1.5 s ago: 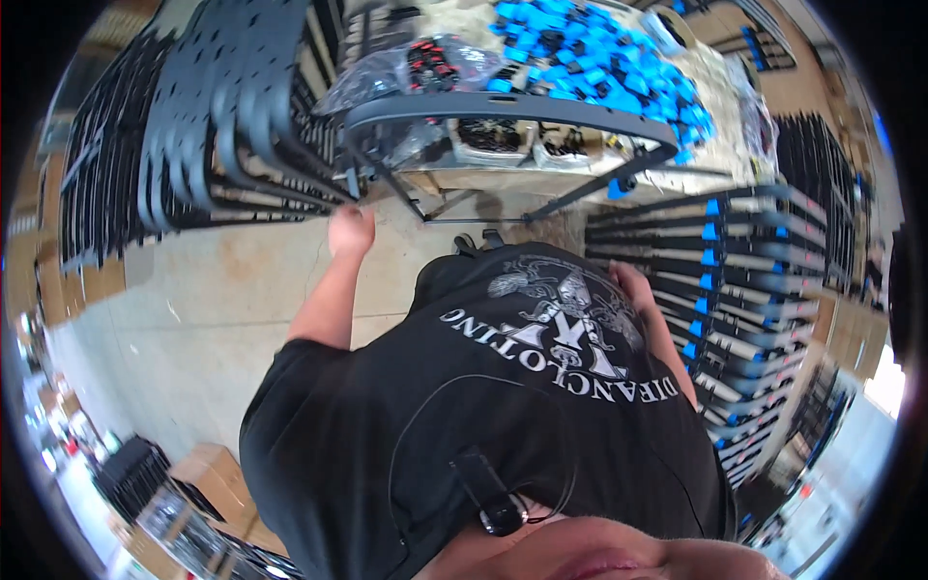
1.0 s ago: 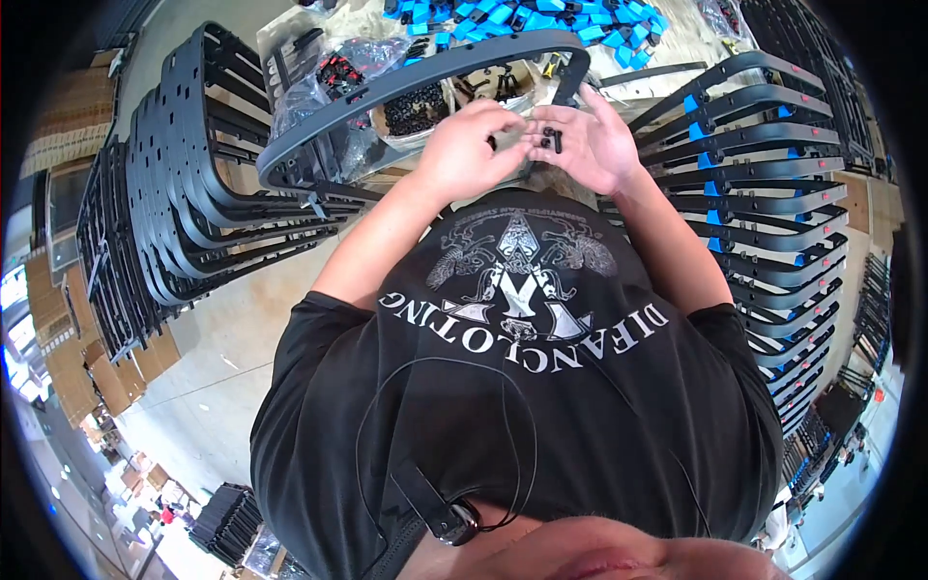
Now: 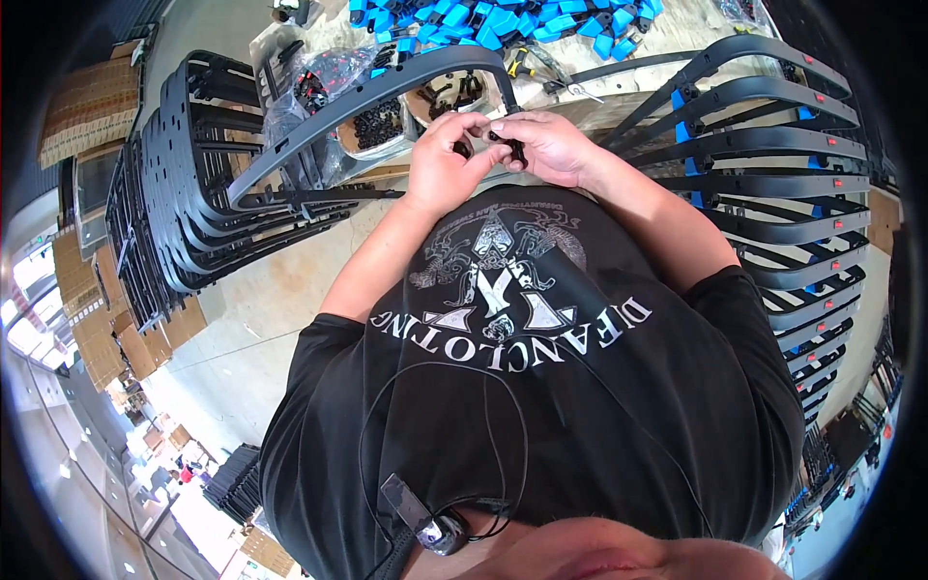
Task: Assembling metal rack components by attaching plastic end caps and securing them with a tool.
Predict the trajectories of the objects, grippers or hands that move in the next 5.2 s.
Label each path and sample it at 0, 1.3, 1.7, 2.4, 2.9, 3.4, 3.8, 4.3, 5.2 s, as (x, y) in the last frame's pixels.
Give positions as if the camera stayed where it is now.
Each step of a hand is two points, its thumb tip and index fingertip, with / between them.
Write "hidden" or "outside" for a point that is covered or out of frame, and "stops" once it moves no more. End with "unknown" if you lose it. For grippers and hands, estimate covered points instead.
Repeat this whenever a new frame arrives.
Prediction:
blue and black plastic end cap: hidden (488, 162) (480, 158) hidden hidden hidden hidden (299, 259) (325, 211)
small black bolts and nuts: (510, 148) hidden hidden hidden (523, 156) (371, 217) (325, 230) hidden hidden
left hand: (499, 149)/(489, 136) (506, 112)/(504, 128) (491, 115)/(489, 120) (500, 112)/(497, 124) (506, 156)/(494, 140) (375, 227)/(375, 212) (326, 236)/(328, 229) (280, 218)/(287, 227) (299, 205)/(302, 206)
right hand: (497, 124)/(488, 138) (521, 120)/(532, 117) (522, 120)/(530, 117) (521, 118)/(530, 115) (534, 109)/(505, 138) (368, 181)/(349, 198) (329, 206)/(318, 217) (297, 258)/(308, 263) (316, 223)/(335, 201)

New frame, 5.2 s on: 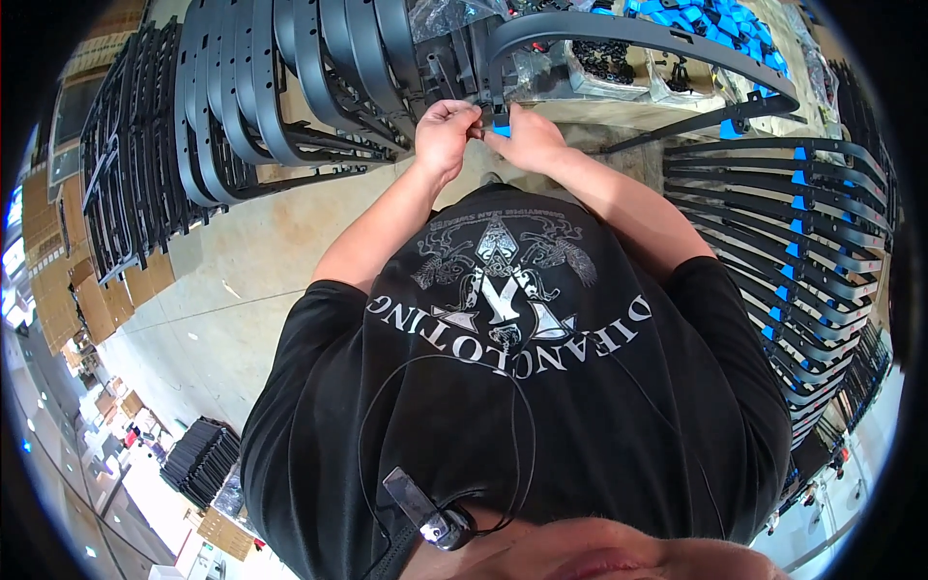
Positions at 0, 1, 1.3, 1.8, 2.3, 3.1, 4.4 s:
left hand: (475, 107)/(475, 109) (482, 107)/(478, 112) (483, 101)/(484, 119) (526, 144)/(526, 129) (516, 134)/(506, 130) (494, 110)/(478, 117) (491, 110)/(476, 120)
right hand: (488, 138)/(514, 121) (496, 136)/(506, 118) (505, 124)/(519, 111) (557, 97)/(519, 114) (521, 122)/(511, 124) (505, 97)/(506, 120) (515, 91)/(505, 116)

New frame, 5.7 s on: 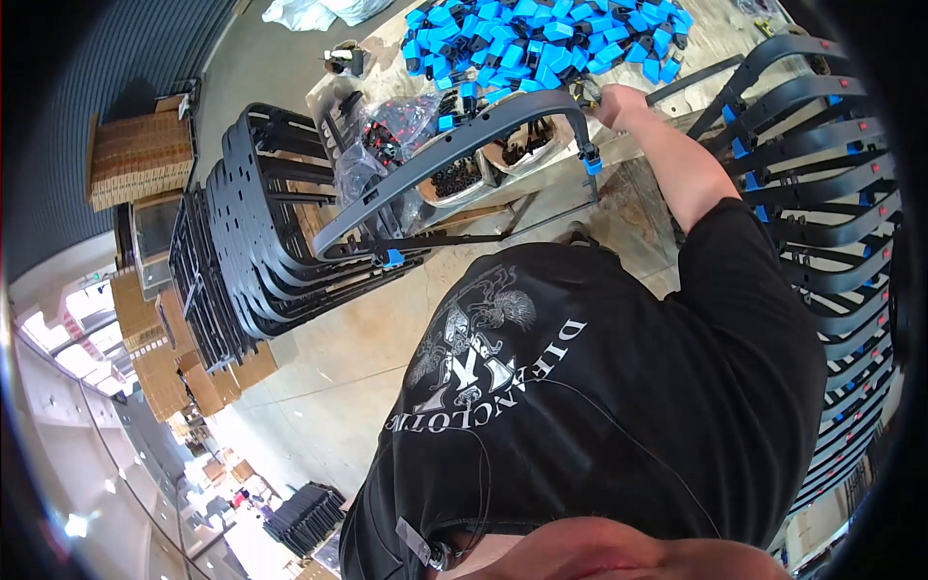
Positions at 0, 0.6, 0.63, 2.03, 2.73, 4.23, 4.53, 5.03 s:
yellow and black T-handle hex key: (587, 97) (515, 199) (493, 212) (371, 259) (374, 255) (370, 262) stops
silver ratchet wrench: hidden (545, 202) (525, 210) (490, 277) (462, 267) (414, 281) stops
right hand: (597, 111)/(610, 106) (547, 220)/(549, 205) (524, 232)/(526, 216) (489, 301)/(494, 281) (452, 274)/(461, 271) (395, 266)/(402, 271) (393, 272)/(403, 276) (396, 276)/(404, 282)

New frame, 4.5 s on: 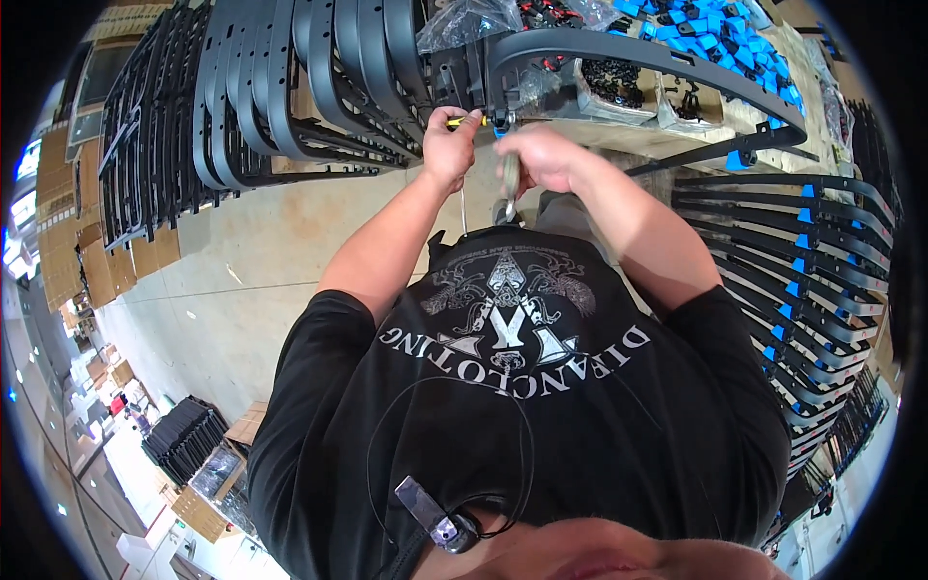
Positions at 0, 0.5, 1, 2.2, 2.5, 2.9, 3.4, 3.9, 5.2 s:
yellow and black T-handle hex key: (460, 123) (456, 124) (466, 117) (457, 122) (457, 127) (459, 124) (449, 141) (695, 156) (742, 156)
silver ratchet wrench: (510, 174) (504, 176) (521, 136) (512, 156) (515, 155) (514, 151) (637, 186) (680, 137) (729, 188)
left hand: (479, 114)/(467, 118) (476, 114)/(464, 120) (489, 111)/(475, 117) (475, 114)/(461, 110) (491, 169)/(468, 161) (483, 146)/(474, 152) (469, 155)/(457, 162) (694, 188)/(691, 176) (744, 174)/(737, 169)
right hand: (497, 150)/(498, 160) (492, 156)/(492, 168) (521, 144)/(533, 142) (496, 173)/(515, 152) (500, 182)/(529, 153) (495, 183)/(522, 160) (622, 197)/(619, 191) (694, 150)/(671, 141) (755, 150)/(743, 145)

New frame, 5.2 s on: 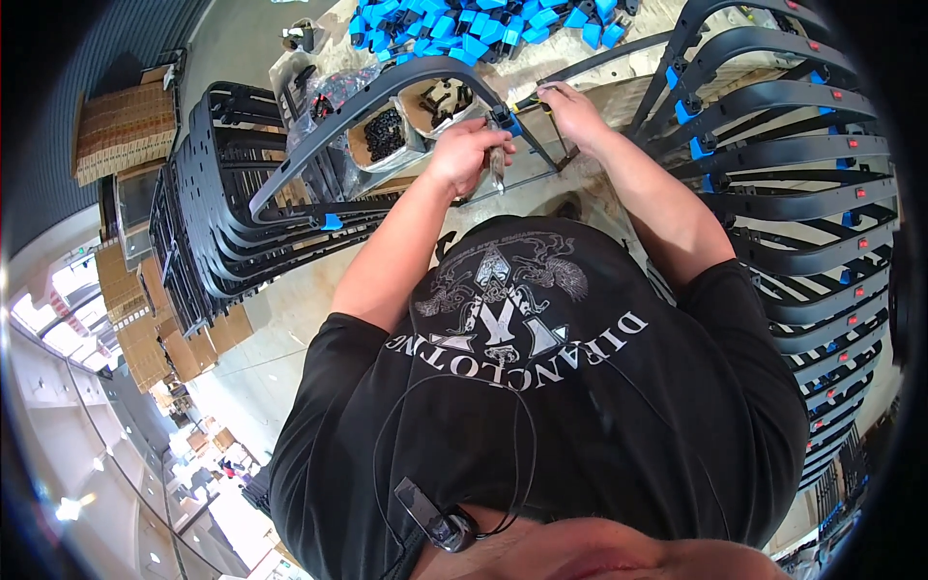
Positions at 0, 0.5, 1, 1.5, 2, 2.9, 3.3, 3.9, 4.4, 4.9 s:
silver ratchet wrench: (496, 162) (519, 168) (511, 153) (513, 149) (513, 150) (515, 170) (521, 172) (519, 167) (509, 149) (513, 160)
left hand: (504, 136)/(506, 132) (519, 154)/(511, 154) (516, 158)/(503, 160) (522, 158)/(506, 160) (520, 160)/(505, 160) (522, 149)/(523, 159) (520, 161)/(507, 157) (524, 162)/(518, 170) (517, 159)/(509, 161) (520, 144)/(522, 155)
right hand: (540, 88)/(538, 91) (543, 90)/(538, 100) (537, 90)/(542, 110) (551, 120)/(536, 90) (519, 83)/(547, 103) (525, 82)/(528, 88) (525, 79)/(525, 86) (523, 89)/(523, 91) (531, 113)/(527, 104) (540, 115)/(538, 125)

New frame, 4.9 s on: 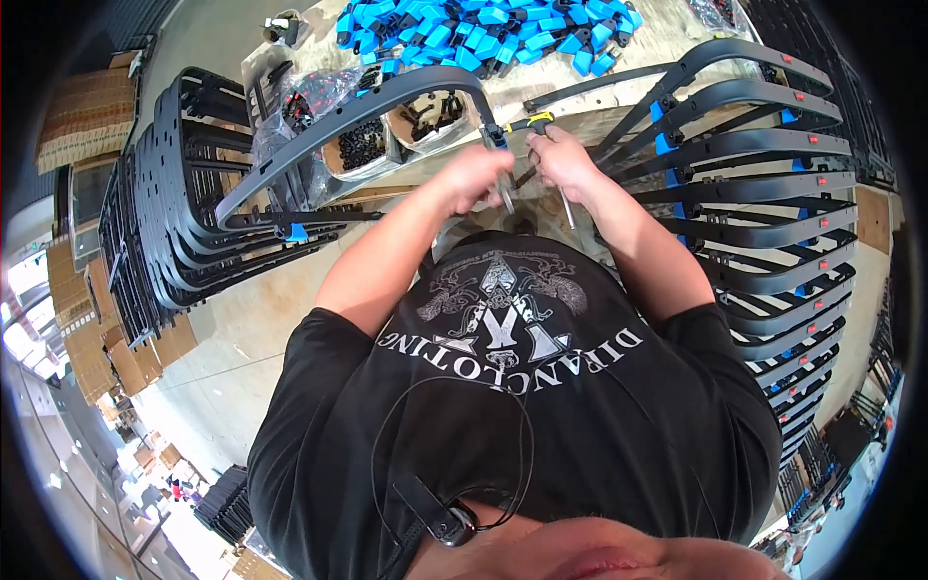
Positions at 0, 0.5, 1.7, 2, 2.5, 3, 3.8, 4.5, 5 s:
yellow and black T-handle hex key: (538, 123) (538, 123) (539, 124) (537, 124) (538, 123) (537, 121) (539, 124) (525, 121) (518, 190)
silver ratchet wrench: (500, 180) (503, 188) (501, 171) (495, 164) (495, 175) (507, 191) (500, 163) (364, 171) (338, 183)
left hand: (510, 164)/(510, 175) (510, 170)/(509, 184) (510, 159)/(512, 170) (500, 179)/(486, 176) (513, 171)/(512, 182) (513, 179)/(508, 183) (511, 173)/(497, 170) (387, 180)/(385, 175) (356, 198)/(347, 184)
right hand: (530, 137)/(525, 146) (527, 119)/(528, 138) (522, 124)/(531, 145) (521, 123)/(531, 143) (522, 121)/(531, 144) (520, 123)/(530, 142) (526, 172)/(541, 172) (514, 134)/(523, 113) (503, 193)/(514, 175)

